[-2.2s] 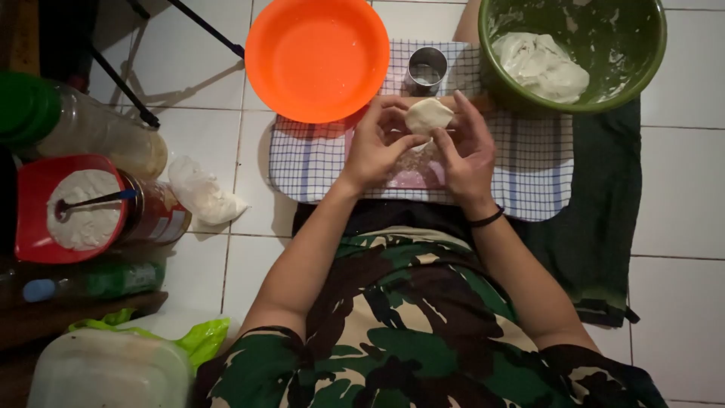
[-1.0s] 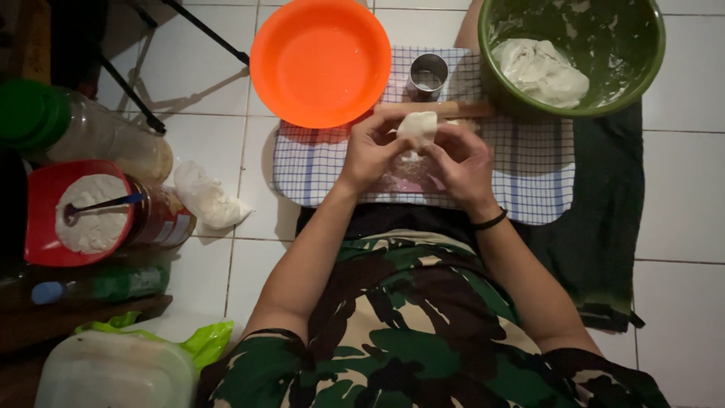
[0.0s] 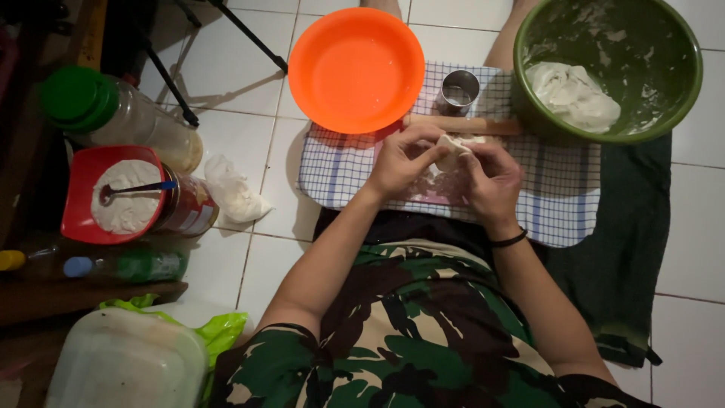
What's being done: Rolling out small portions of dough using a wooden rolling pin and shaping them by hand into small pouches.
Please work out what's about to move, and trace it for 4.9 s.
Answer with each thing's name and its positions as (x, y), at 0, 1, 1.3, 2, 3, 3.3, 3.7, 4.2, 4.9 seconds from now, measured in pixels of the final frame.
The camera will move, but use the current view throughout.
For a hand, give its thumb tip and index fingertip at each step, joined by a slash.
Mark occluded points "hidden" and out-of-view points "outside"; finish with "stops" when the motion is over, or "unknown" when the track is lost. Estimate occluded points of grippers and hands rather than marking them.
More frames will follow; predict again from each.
right hand: (460, 152)/(462, 143) (452, 155)/(458, 146) (448, 154)/(453, 147) (434, 168)/(444, 146) (452, 159)/(456, 149) (463, 152)/(462, 145) (447, 159)/(451, 149) (446, 164)/(458, 141) (459, 155)/(471, 132)

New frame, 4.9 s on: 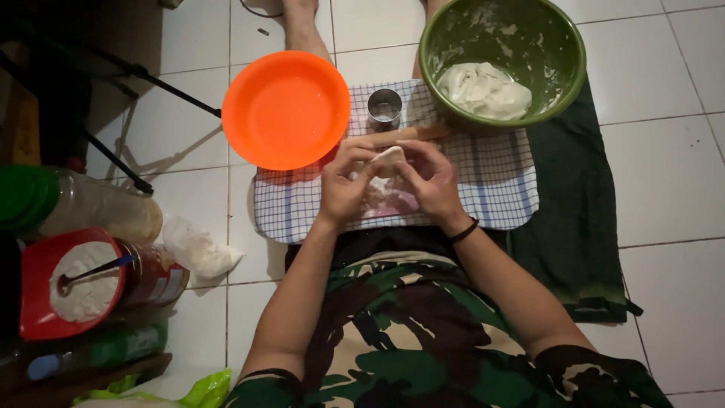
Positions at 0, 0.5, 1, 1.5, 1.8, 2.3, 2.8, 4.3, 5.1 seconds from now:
small piece of white dough: (387, 158) (380, 166) (381, 159) (378, 163) (387, 168) (384, 179) (379, 177) (398, 178) (385, 177)
wooden rolling pin: (398, 137) (398, 137) (398, 137) (398, 137) (398, 137) (398, 137) (398, 137) (394, 140) (402, 164)
left hand: (387, 165)/(382, 157) (388, 166)/(380, 141) (379, 162)/(374, 150) (385, 166)/(379, 159) (378, 178)/(378, 171) (371, 191)/(380, 184) (370, 179)/(374, 162) (395, 188)/(401, 173) (354, 176)/(362, 165)
right hand: (393, 164)/(398, 142) (386, 181)/(389, 172) (388, 171)/(388, 158) (387, 172)/(388, 162) (403, 167)/(397, 164) (397, 198)/(395, 188) (393, 178)/(390, 162) (401, 142)/(394, 132) (419, 174)/(412, 159)

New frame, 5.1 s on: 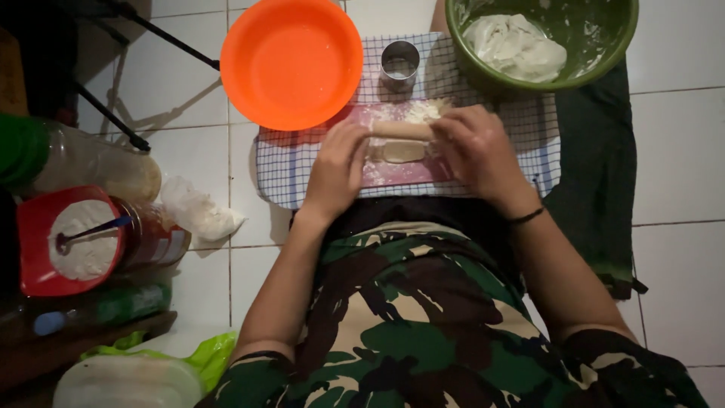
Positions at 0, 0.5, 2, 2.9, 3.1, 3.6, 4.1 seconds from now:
wooden rolling pin: (419, 131) (410, 137) (406, 154) (407, 133) (406, 127) (406, 129) (409, 142)
left hand: (365, 143)/(375, 131) (389, 145)/(395, 136) (388, 156)/(395, 156) (392, 140)/(393, 134) (391, 132)/(387, 130) (391, 140)/(384, 143) (380, 139)/(390, 126)
right hand: (438, 143)/(431, 126) (422, 143)/(407, 132) (424, 154)/(420, 157) (416, 134)/(411, 134) (416, 127)/(411, 123) (414, 133)/(413, 130) (426, 143)/(420, 142)

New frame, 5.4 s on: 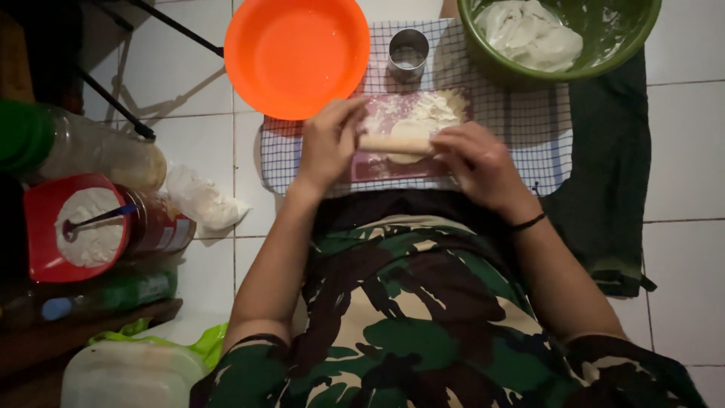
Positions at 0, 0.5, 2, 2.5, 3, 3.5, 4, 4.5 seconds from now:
small piece of white dough: (407, 151) (411, 147) (396, 116) (399, 122) (391, 125) (383, 111) (373, 104) (371, 102)
wooden rolling pin: (417, 145) (452, 104) (456, 97) (457, 94) (487, 95) (493, 102) stops
left hand: (363, 113)/(374, 104) (405, 136)/(409, 126) (392, 102)/(389, 88) (392, 117)/(396, 99) (392, 123)/(386, 99) (378, 110)/(372, 75) (369, 100)/(357, 68) (368, 99)/(355, 67)
right hand: (441, 152)/(430, 142) (466, 123)/(467, 106) (470, 121)/(473, 102) (472, 118)/(475, 99) (500, 120)/(506, 110) (457, 120)/(455, 111) (445, 132)/(439, 124) (416, 145)/(414, 142)

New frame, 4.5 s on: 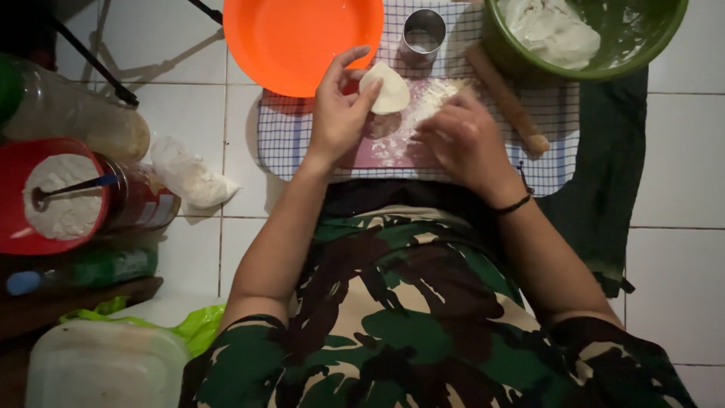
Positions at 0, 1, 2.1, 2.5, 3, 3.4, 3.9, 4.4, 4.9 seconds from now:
small piece of white dough: (385, 90) (387, 92) (416, 129) stops
wooden rolling pin: (506, 99) (506, 99) (438, 109) (423, 134) (422, 117) (424, 110) (423, 115) (422, 132) (423, 138)
left hand: (378, 86)/(366, 51) (380, 90)/(371, 58) (373, 113)/(378, 101) (395, 139)/(400, 132) (395, 116)/(396, 105) (402, 90)/(397, 91) (406, 109)/(402, 94) (409, 128)/(398, 118) (397, 131)/(389, 125)
right hand: (424, 137)/(423, 134) (406, 177)/(395, 160) (458, 131)/(457, 111) (436, 146)/(433, 127) (442, 128)/(438, 114) (450, 114)/(440, 103) (434, 126)/(441, 122) (436, 136)/(437, 131) (433, 143)/(440, 141)

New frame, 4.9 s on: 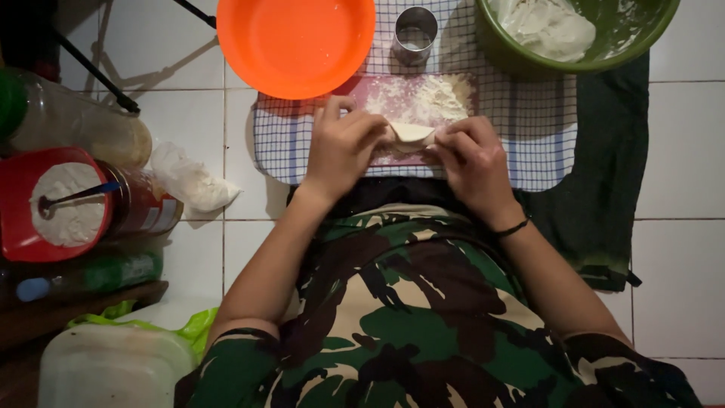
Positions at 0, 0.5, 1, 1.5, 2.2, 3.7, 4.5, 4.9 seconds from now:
wooden rolling pin: (419, 139) (419, 136) (417, 127) (415, 123) (411, 119) (412, 107) (453, 85) (502, 89)
left hand: (393, 133)/(385, 127) (405, 136)/(398, 124) (409, 110)/(396, 112) (403, 106)/(398, 100) (403, 140)/(400, 114) (423, 163)/(416, 126) (426, 157)/(418, 117) (401, 118)/(399, 95)
right hand: (430, 144)/(436, 142) (431, 139)/(433, 133) (429, 135)/(426, 121) (424, 133)/(420, 117) (425, 131)/(415, 113) (439, 117)/(427, 102) (485, 104)/(474, 85) (523, 121)/(524, 104)

